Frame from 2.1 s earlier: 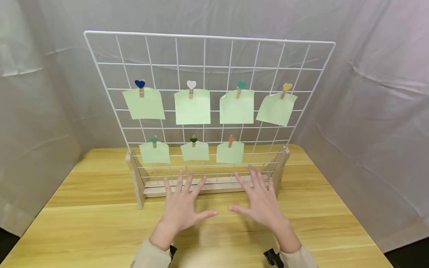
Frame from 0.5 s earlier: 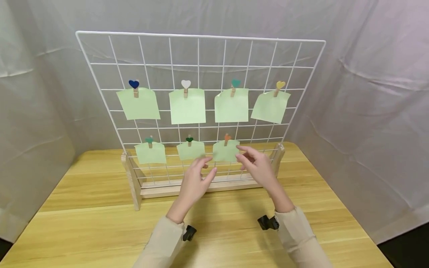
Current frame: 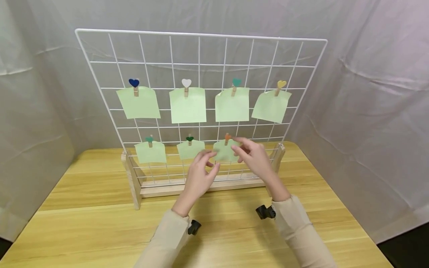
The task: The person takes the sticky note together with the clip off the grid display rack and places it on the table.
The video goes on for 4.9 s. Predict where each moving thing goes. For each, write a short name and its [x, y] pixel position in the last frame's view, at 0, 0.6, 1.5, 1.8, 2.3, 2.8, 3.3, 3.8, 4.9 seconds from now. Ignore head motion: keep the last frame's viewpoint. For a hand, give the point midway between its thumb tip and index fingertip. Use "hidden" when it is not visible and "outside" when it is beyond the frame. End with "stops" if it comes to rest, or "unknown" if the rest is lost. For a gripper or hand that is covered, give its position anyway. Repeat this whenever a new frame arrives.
light green sticky note: [226, 152] [226, 152] [226, 152] [227, 153] [226, 153] [226, 153] [227, 153] [229, 154] [243, 171]
orange heart wooden clip: [227, 138] [227, 138] [227, 139] [227, 140] [227, 140] [227, 140] [227, 140] [231, 139] [255, 149]
left hand: [219, 158] [222, 155] [222, 152] [221, 151] [220, 151] [220, 150] [220, 150] [221, 153] [233, 170]
right hand: [233, 142] [227, 135] [227, 134] [227, 134] [226, 136] [226, 136] [227, 137] [233, 133] [257, 145]

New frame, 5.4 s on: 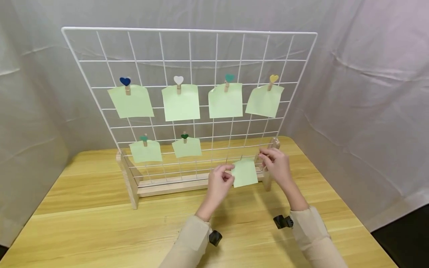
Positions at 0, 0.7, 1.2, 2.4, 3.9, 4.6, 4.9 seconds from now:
light green sticky note: [245, 173] [251, 180] [250, 184] [255, 194] [256, 196] [251, 197] [251, 197]
orange heart wooden clip: [259, 156] [265, 170] [268, 181] [270, 195] [271, 196] hidden hidden
left hand: [235, 172] [240, 180] [242, 184] [247, 193] [247, 190] [239, 181] [232, 178]
right hand: [261, 153] [267, 168] [271, 177] [273, 192] [273, 191] [261, 183] [251, 179]

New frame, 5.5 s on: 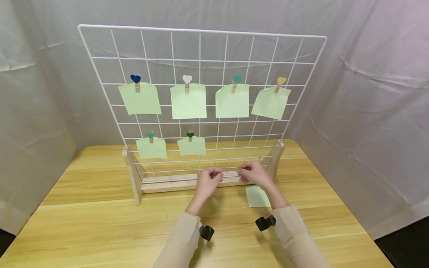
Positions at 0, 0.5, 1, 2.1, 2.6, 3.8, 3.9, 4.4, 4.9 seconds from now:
light green sticky note: [192, 146] [192, 146] [192, 146] [192, 146] [189, 147] [191, 150] [192, 150] [192, 150] [195, 157]
left hand: [224, 173] [212, 168] [199, 163] [182, 150] [184, 150] [184, 150] [184, 150] [183, 151] [185, 158]
right hand: [238, 171] [228, 161] [214, 152] [193, 132] [190, 131] [189, 135] [190, 134] [192, 133] [197, 134]

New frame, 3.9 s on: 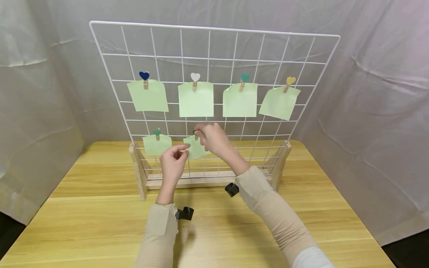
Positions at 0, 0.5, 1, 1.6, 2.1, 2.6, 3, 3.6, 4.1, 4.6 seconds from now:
light green sticky note: [197, 148] [198, 149] [200, 156] [206, 162] [213, 169] [216, 175] [219, 181] [225, 190] [228, 195] [233, 198]
dark green heart wooden clip: [196, 134] [197, 132] [202, 137] [211, 145] [221, 156] [230, 164] [234, 172] [244, 186] [247, 193] [249, 196]
left hand: [189, 148] [188, 150] [191, 156] [196, 164] [202, 169] [207, 175] [210, 181] [217, 189] [221, 193] [225, 196]
right hand: [196, 133] [198, 132] [203, 133] [213, 141] [223, 152] [233, 161] [237, 170] [247, 182] [251, 189] [252, 192]

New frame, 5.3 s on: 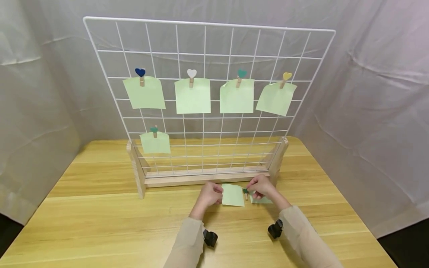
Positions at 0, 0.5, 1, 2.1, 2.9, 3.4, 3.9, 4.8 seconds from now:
left hand: [224, 194] [220, 190] [209, 180] [182, 166] [166, 159] [154, 153] [145, 148] [141, 143]
right hand: [249, 189] [249, 188] [243, 181] [208, 162] [189, 154] [176, 148] [165, 136] [153, 130]

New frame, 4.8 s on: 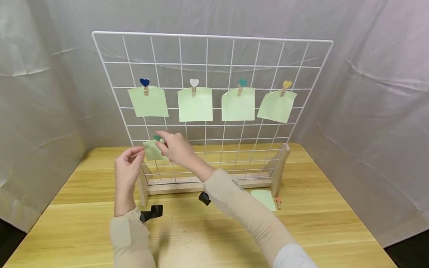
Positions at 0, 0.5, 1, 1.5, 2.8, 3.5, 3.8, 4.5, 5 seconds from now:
light green sticky note: [154, 151] [155, 152] [156, 153] [156, 153] [160, 159] [165, 164] [168, 166] [173, 171] [177, 175]
teal heart wooden clip: [158, 138] [157, 138] [158, 138] [158, 139] [163, 138] [171, 146] [178, 149] [189, 157] [196, 164]
left hand: [145, 149] [147, 151] [149, 152] [150, 152] [149, 160] [153, 166] [157, 168] [162, 173] [167, 177]
right hand: [156, 137] [158, 135] [158, 137] [158, 139] [164, 136] [174, 143] [180, 146] [192, 156] [198, 162]

